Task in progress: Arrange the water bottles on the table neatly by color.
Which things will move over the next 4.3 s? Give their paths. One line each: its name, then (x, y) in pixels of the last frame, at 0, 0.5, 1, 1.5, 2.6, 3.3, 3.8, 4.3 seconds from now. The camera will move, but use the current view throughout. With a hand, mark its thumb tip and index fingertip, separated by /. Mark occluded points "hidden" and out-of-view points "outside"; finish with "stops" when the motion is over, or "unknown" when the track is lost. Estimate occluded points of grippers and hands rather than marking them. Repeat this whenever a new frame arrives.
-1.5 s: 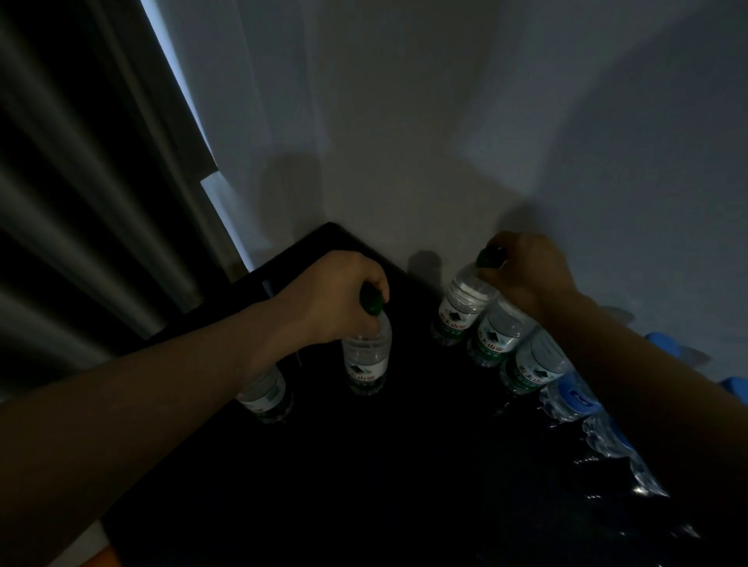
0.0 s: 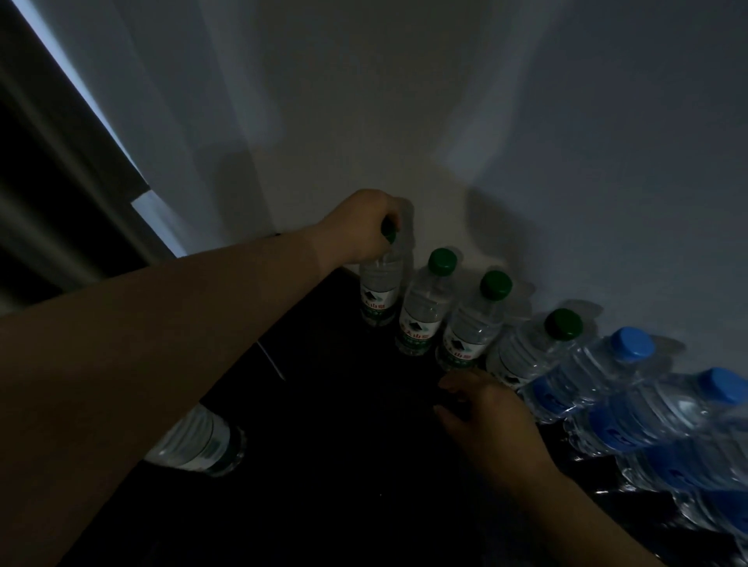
green-capped water bottle: (191, 441) (191, 441) (191, 441) (191, 441) (203, 399) (318, 281) (350, 262) (348, 263)
left hand: (380, 244)/(392, 227) (383, 247)/(395, 228) (311, 287)/(318, 253) (102, 397)/(121, 338) (41, 554)/(59, 493) (191, 434)/(203, 395) (233, 412)/(243, 377) (236, 407)/(244, 374)
right hand: (434, 406)/(432, 376) (432, 407)/(432, 375) (408, 420)/(409, 388) (266, 447)/(269, 410) (156, 382)/(166, 359) (303, 247)/(311, 232) (345, 225)/(349, 212) (340, 227)/(344, 211)

